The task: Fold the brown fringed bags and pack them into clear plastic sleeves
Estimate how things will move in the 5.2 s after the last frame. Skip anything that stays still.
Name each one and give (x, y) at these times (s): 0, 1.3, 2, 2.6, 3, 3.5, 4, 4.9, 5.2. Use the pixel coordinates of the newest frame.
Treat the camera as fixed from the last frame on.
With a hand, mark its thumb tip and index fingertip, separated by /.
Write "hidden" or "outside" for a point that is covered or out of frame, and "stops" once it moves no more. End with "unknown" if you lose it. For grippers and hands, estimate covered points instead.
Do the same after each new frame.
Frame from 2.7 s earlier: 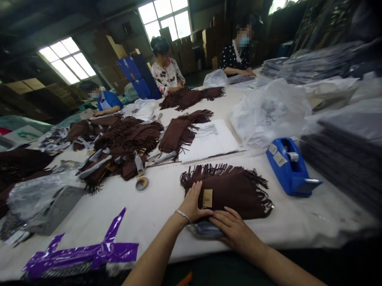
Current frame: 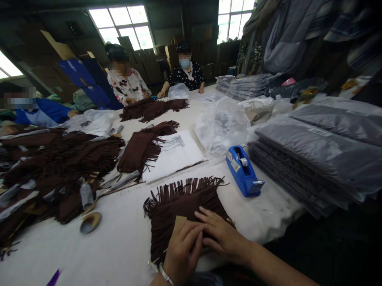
brown fringed bag: (188, 216) (169, 190) (159, 221) (170, 223) (179, 221) (184, 221) (188, 217) (169, 226) (161, 210)
left hand: (200, 238)/(207, 230) (169, 180)/(179, 187) (160, 249)/(171, 245) (174, 235)/(172, 216) (154, 234)/(159, 222) (169, 232)/(174, 217) (169, 227)/(173, 218) (136, 221)/(142, 219) (96, 225)/(91, 223)
right hand: (205, 246)/(195, 227) (190, 174)/(186, 183) (215, 242)/(203, 246) (159, 223)/(152, 210) (161, 247)/(155, 229) (204, 190)/(196, 182) (240, 207)/(237, 206) (192, 214)/(186, 197) (200, 201)/(194, 188)

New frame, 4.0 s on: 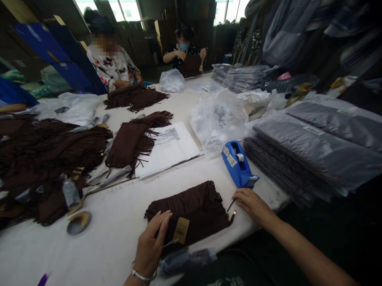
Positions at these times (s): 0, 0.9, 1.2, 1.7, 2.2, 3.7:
brown fringed bag: (190, 218) (171, 229) (161, 213) (161, 213) (161, 213) hidden
clear plastic sleeve: hidden (168, 148) (168, 148) (168, 148) (166, 147) (175, 140)
left hand: (168, 224)/(171, 215) (133, 221)/(138, 217) (85, 226)/(79, 223) (153, 176)/(156, 169) (160, 165)/(155, 165) (172, 143)/(174, 145)
right hand: (236, 201)/(233, 199) (190, 210)/(184, 194) (198, 197)/(192, 184) (185, 197)/(176, 187) (165, 175)/(161, 173) (179, 145)/(172, 138)

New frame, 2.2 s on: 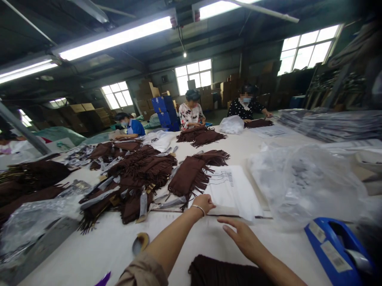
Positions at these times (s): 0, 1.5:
clear plastic sleeve: (226, 191) (244, 191)
left hand: (215, 207)/(210, 206) (241, 194)/(241, 196)
right hand: (224, 226)/(219, 221) (252, 201)/(244, 190)

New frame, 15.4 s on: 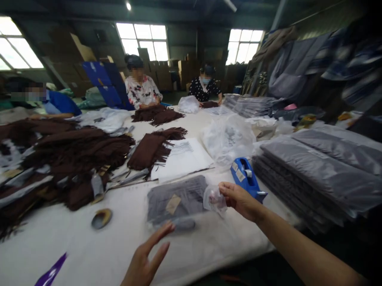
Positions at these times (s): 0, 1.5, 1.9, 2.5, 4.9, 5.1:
clear plastic sleeve: (182, 214) (185, 221) (185, 227) (192, 227) (196, 225) (196, 231)
small clear plastic packet: (215, 199) hidden (178, 206) (188, 212) stops
left hand: (170, 248)/(174, 228) (171, 263)/(179, 257) (167, 272)/(179, 263) (149, 272)/(173, 253) unknown

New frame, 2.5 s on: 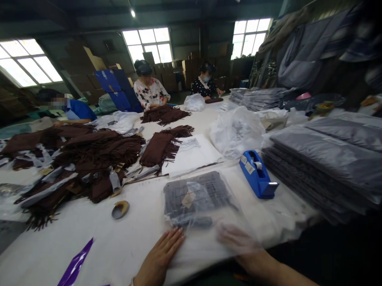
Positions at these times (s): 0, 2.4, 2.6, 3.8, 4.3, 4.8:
right hand: (231, 252)/(219, 234) (252, 231)/(244, 216) (256, 234)/(244, 214) (252, 238)/(232, 222) (257, 236)/(239, 222) (244, 216)/(244, 219)

